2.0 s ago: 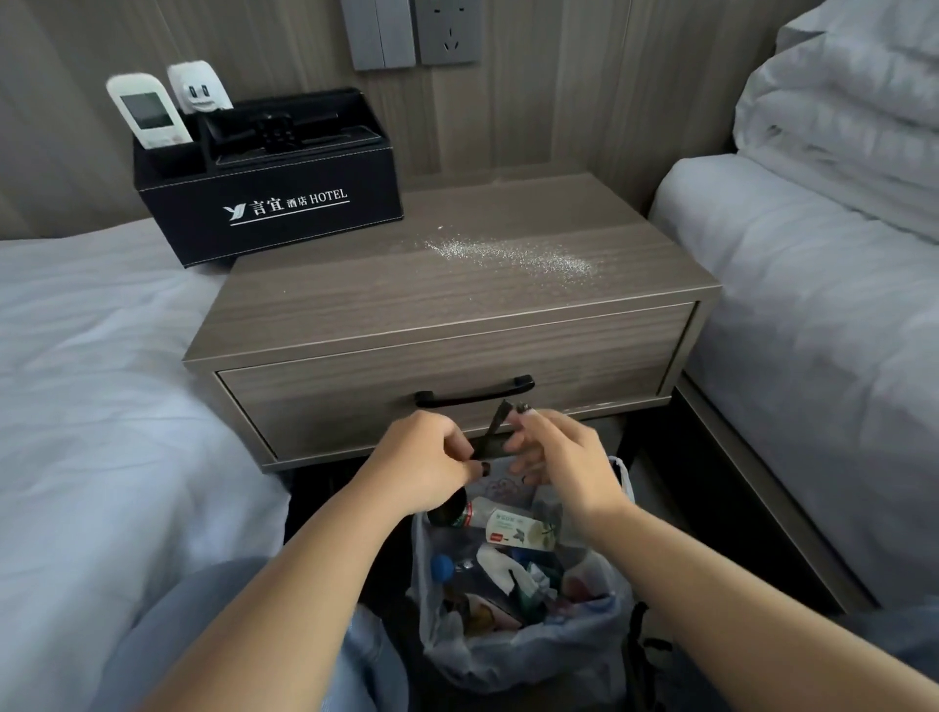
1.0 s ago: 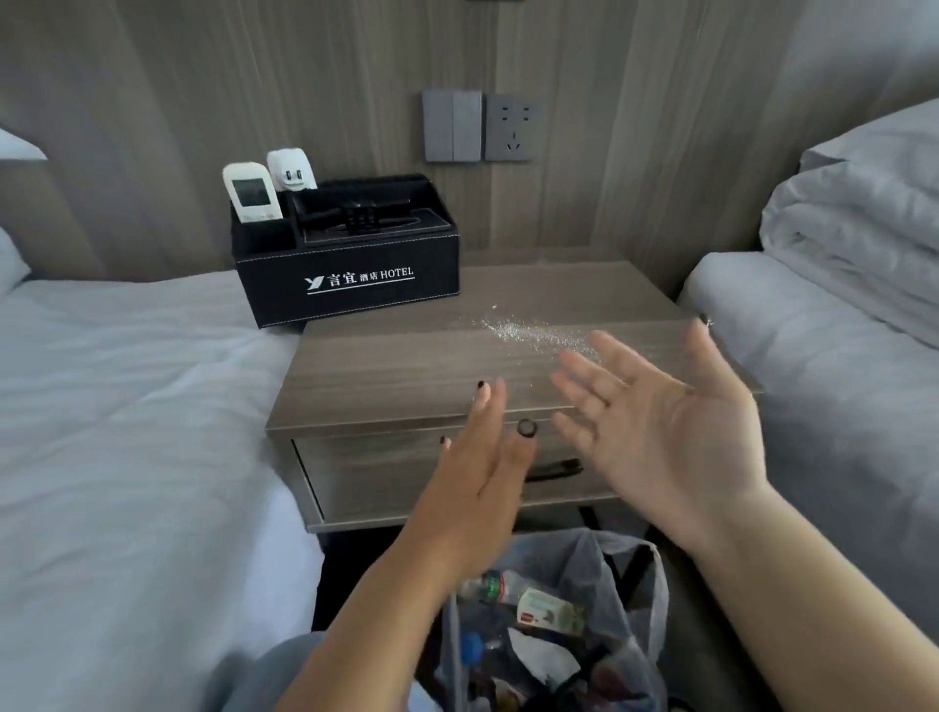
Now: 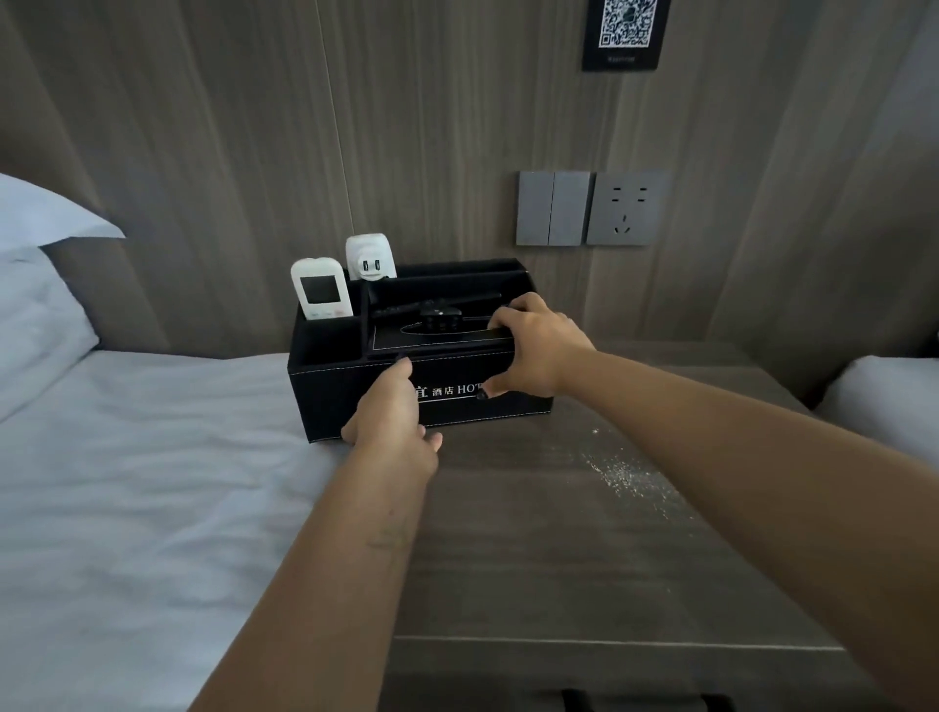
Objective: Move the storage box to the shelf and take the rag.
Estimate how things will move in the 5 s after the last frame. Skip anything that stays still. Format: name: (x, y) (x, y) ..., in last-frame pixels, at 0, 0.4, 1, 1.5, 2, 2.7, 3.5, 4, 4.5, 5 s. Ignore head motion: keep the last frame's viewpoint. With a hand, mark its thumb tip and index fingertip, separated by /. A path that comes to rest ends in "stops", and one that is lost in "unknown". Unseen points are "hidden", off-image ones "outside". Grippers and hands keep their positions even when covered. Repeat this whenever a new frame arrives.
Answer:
black hotel storage box with remotes: (421, 357) (461, 364) (552, 338) (661, 285) (705, 206) (518, 164) outside outside outside outside
cream polka-dot rag: hidden outside outside outside outside outside outside outside (856, 93) (849, 67)
left hand: (405, 361)/(402, 391) (428, 367)/(433, 392) (496, 276)/(507, 316) (576, 177)/(585, 265) (655, 95)/(637, 199) (459, 89)/(486, 146) outside outside outside outside
right hand: (482, 390)/(488, 328) (520, 406)/(532, 336) (660, 292)/(641, 293) (873, 224)/(803, 258) outside/(857, 193) (661, 36)/(679, 16) outside outside outside outside

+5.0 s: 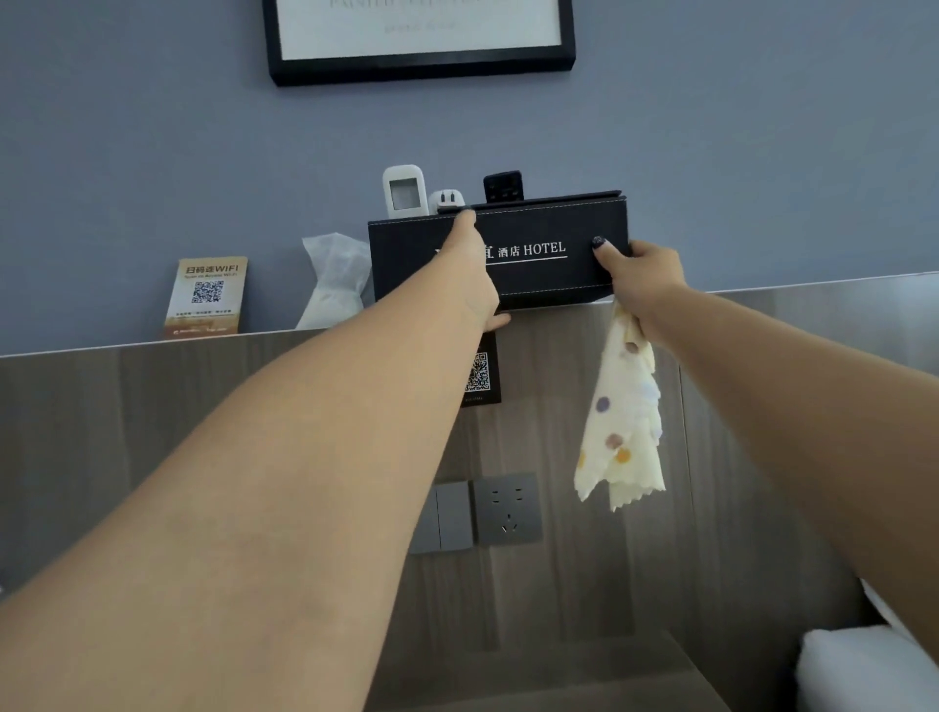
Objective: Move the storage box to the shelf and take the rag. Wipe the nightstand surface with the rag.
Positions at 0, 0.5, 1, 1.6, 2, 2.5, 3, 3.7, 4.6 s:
cream polka-dot rag: (622, 411) (595, 414) (582, 455) (673, 554) hidden hidden hidden hidden hidden
left hand: (488, 207)/(502, 256) (452, 346)/(438, 270) (452, 364)/(440, 275) (557, 425)/(516, 354) unknown
right hand: (594, 235)/(592, 256) (577, 265)/(586, 236) (542, 329)/(543, 257) (595, 384)/(525, 286) unknown

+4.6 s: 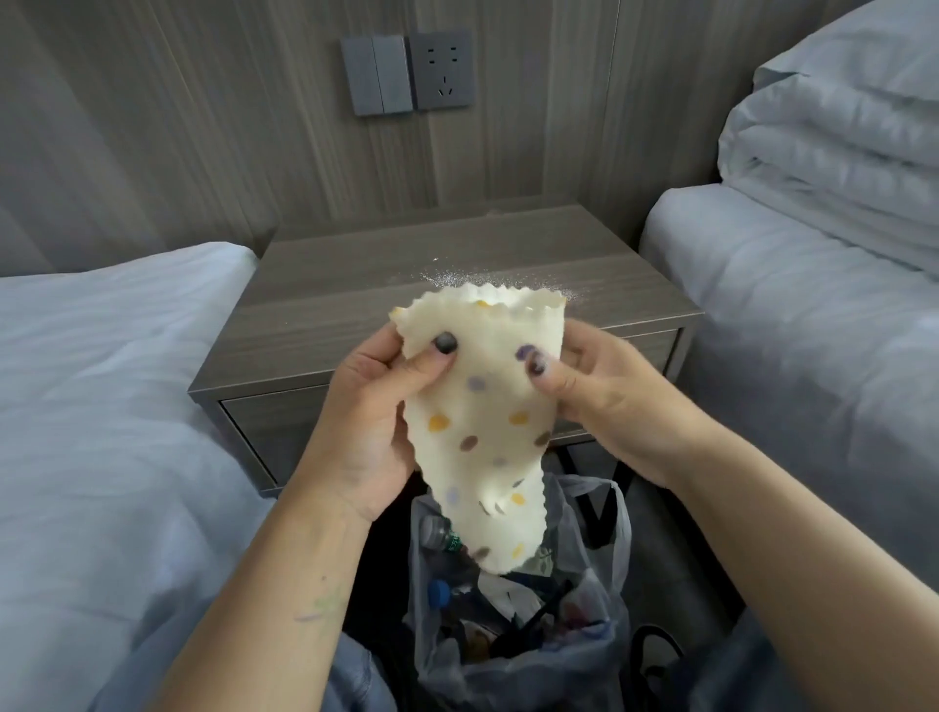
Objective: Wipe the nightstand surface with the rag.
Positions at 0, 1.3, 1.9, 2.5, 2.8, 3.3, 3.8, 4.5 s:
cream polka-dot rag: (481, 411) (533, 453) (538, 431) (603, 411) (661, 388) (569, 173) (523, 193) (503, 200)
left hand: (451, 360)/(466, 322) (520, 324)/(515, 360) (420, 349)/(423, 377) (520, 375)/(593, 400) (494, 374)/(511, 346) (417, 289)/(420, 262) (406, 262)/(404, 244) (393, 249)/(397, 234)
right hand: (515, 368)/(501, 344) (553, 479)/(536, 422) (602, 420)/(629, 413) (597, 374)/(580, 364) (678, 363)/(669, 341) (585, 182)/(589, 175) (514, 188)/(528, 194) (512, 205)/(506, 204)

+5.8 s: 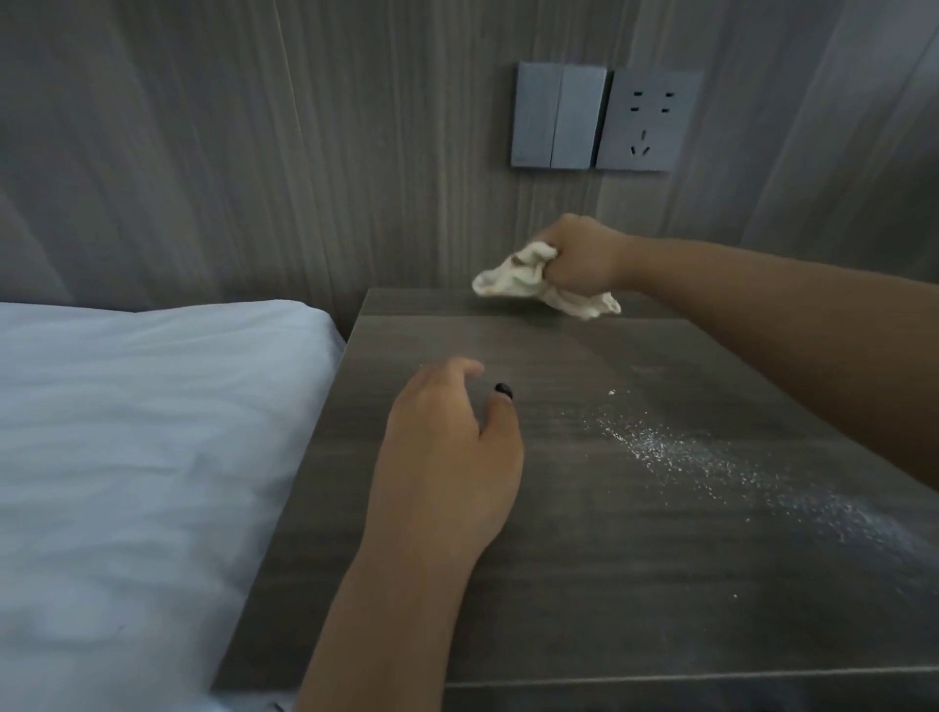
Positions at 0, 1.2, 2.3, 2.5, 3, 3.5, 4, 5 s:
cream polka-dot rag: (536, 282) (382, 346) (377, 383) (364, 414) (385, 525) (441, 579) (427, 408) (699, 303)
left hand: (503, 377)/(486, 350) (388, 424)/(300, 365) (270, 332)/(304, 394) (241, 320)/(309, 389) (257, 361)/(318, 432) (265, 408)/(288, 435) (285, 366)/(311, 404) (653, 403)/(621, 357)
right hand: (548, 265)/(524, 280) (426, 346)/(384, 345) (398, 382)/(357, 381) (385, 419)/(325, 407) (420, 522)/(358, 541) (473, 573)/(411, 596) (473, 412)/(401, 400) (707, 312)/(674, 310)

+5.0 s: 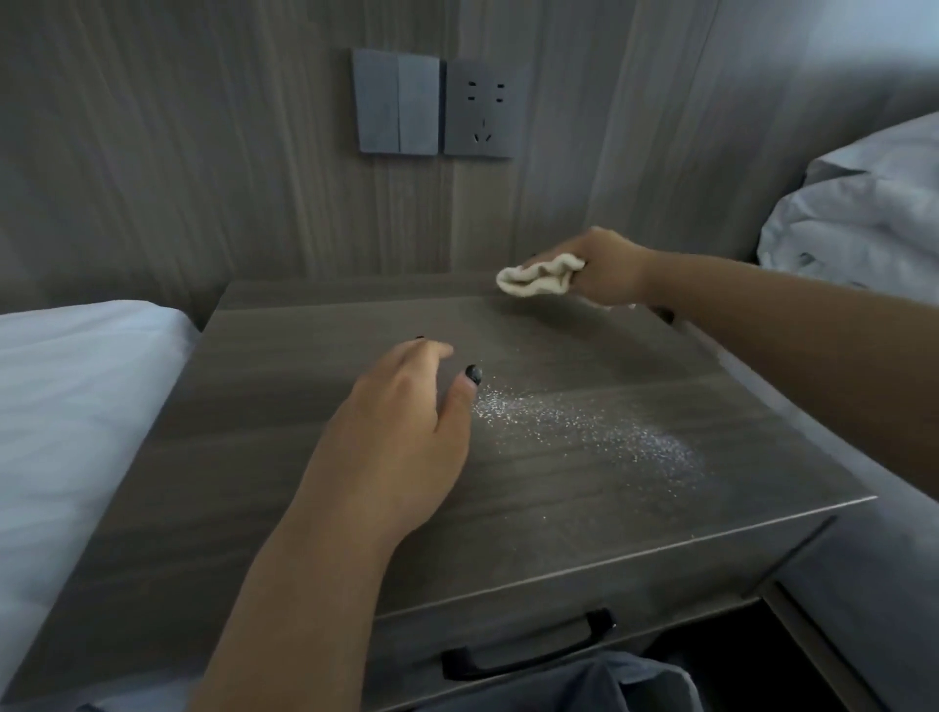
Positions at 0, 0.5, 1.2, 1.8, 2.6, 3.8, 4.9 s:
cream polka-dot rag: (540, 276) (623, 354) (648, 362) (726, 397) (726, 384) (718, 454) (670, 317)
trash can lined with a white plastic bag: (587, 687) (587, 687) (587, 687) (587, 687) outside outside outside
left hand: (470, 363)/(452, 327) (565, 389)/(548, 339) (659, 444)/(631, 395) outside outside outside outside
right hand: (546, 284)/(522, 284) (652, 353)/(607, 343) (683, 365)/(637, 356) (726, 383)/(749, 405) (738, 382)/(745, 410) (778, 472)/(749, 475) (703, 323)/(665, 323)

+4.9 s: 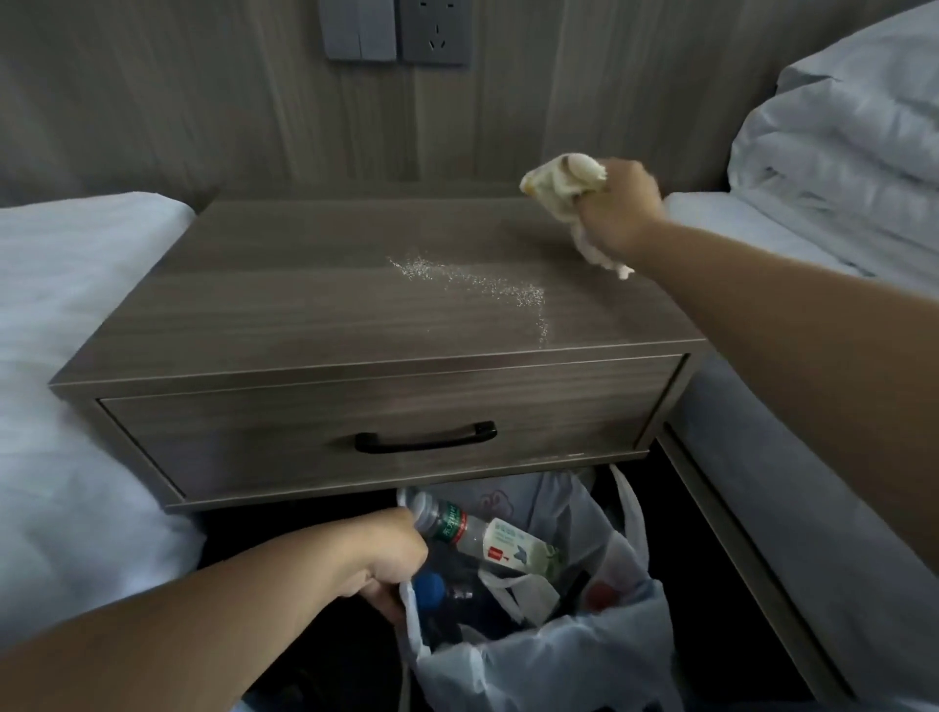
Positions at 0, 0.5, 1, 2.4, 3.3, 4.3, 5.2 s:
cream polka-dot rag: (569, 195) (544, 300) (560, 261) (529, 521) (475, 270) (504, 267) (498, 463)
trash can lined with a white plastic bag: (531, 595) (513, 599) (518, 590) (508, 615) (495, 597) stops
left hand: (413, 568)/(425, 569) (388, 546)/(400, 546) (407, 552)/(419, 549) (400, 566)/(405, 571) (378, 556)/(388, 569) (369, 549)/(373, 543) (366, 546)/(375, 550)
right hand: (592, 198)/(568, 203) (567, 311)/(580, 327) (583, 252)/(558, 252) (530, 497)/(516, 506) (509, 272)/(493, 284) (541, 271)/(529, 286) (531, 463)/(522, 478)

